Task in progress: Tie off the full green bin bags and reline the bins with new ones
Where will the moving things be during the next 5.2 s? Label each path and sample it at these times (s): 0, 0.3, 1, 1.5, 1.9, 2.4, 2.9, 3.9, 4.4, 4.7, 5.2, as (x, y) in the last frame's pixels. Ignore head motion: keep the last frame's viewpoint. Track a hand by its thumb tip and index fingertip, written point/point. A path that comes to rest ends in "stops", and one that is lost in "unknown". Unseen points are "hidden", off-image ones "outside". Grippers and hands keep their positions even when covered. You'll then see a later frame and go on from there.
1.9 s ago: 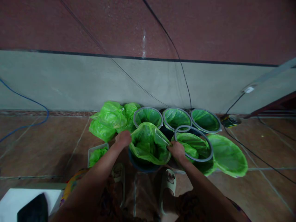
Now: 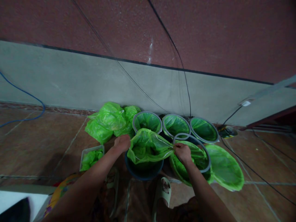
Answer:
full green bin bag with white drawstring: (148, 149) (148, 149) (148, 149) (147, 149) (146, 152) (146, 152) (155, 155) (153, 157) (152, 159) (148, 158) (149, 156)
left hand: (128, 141)/(128, 143) (129, 142)/(128, 144) (129, 142)/(129, 144) (128, 141)/(128, 144) (125, 134)/(124, 138) (126, 135)/(125, 139) (147, 131)/(147, 134) (153, 144)/(154, 149) (161, 154)/(160, 158) (155, 141)/(156, 148) (154, 145)/(156, 147)
right hand: (176, 147)/(173, 147) (177, 151)/(173, 149) (175, 148)/(172, 145) (174, 145)/(173, 143) (184, 142)/(180, 138) (174, 149)/(171, 148) (176, 133)/(172, 133) (176, 129)/(173, 126) (168, 129)/(166, 127) (158, 142)/(157, 144) (159, 140)/(157, 141)

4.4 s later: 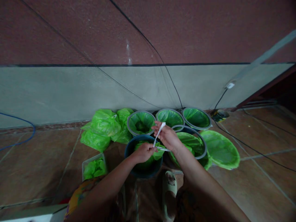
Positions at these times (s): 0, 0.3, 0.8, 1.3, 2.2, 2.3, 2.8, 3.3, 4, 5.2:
left hand: (157, 150)/(157, 154) (149, 139)/(151, 146) (148, 143)/(150, 144) (147, 139)/(151, 139) (140, 139)/(138, 145) (141, 136)/(139, 143) (155, 146)/(152, 149) (149, 137)/(147, 141) (146, 141)/(147, 140) (141, 145)/(143, 144)
right hand: (157, 125)/(156, 124) (152, 140)/(151, 141) (152, 137)/(151, 139) (147, 142)/(146, 142) (155, 134)/(158, 142) (154, 133)/(158, 141) (151, 131)/(150, 141) (147, 140)/(150, 143) (147, 138)/(148, 141) (153, 142)/(152, 145)

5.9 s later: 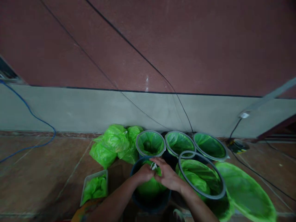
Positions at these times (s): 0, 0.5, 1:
right hand: (155, 178)/(148, 161) (154, 176)/(153, 172) (158, 157)/(161, 169)

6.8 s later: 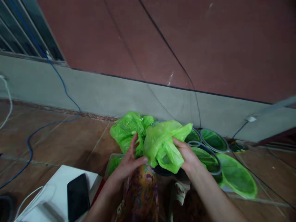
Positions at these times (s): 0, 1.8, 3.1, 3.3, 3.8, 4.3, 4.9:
empty green bin bag: (166, 144) (195, 182) (222, 163) (222, 171) (192, 171) (200, 153) (197, 197)
left hand: (148, 157)/(138, 133) (165, 166)/(160, 156) (164, 149)/(163, 138) (167, 147)/(163, 141) (149, 141)/(150, 135) unknown
right hand: (169, 138)/(164, 139) (237, 196)/(229, 185) outside outside (253, 207)/(240, 189) (257, 218)/(245, 203) (195, 183)/(192, 172)

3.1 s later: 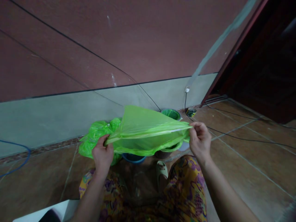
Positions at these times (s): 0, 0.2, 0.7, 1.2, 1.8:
empty green bin bag: (147, 133) (148, 137) (140, 148) (146, 132) (141, 164)
left hand: (110, 143)/(109, 135) (111, 141)/(111, 137) (99, 144)/(101, 138) unknown
right hand: (190, 127)/(189, 127) (190, 124)/(188, 124) (177, 149)/(171, 142) (181, 154)/(175, 149) (136, 155)/(135, 149)

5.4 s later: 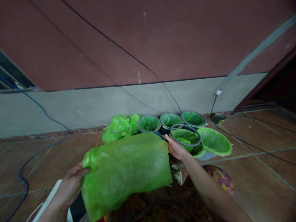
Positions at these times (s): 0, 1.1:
empty green bin bag: (127, 171) (147, 130)
left hand: (96, 171)/(95, 162) (116, 141)/(119, 133)
right hand: (163, 138)/(161, 137) (188, 140)/(183, 134)

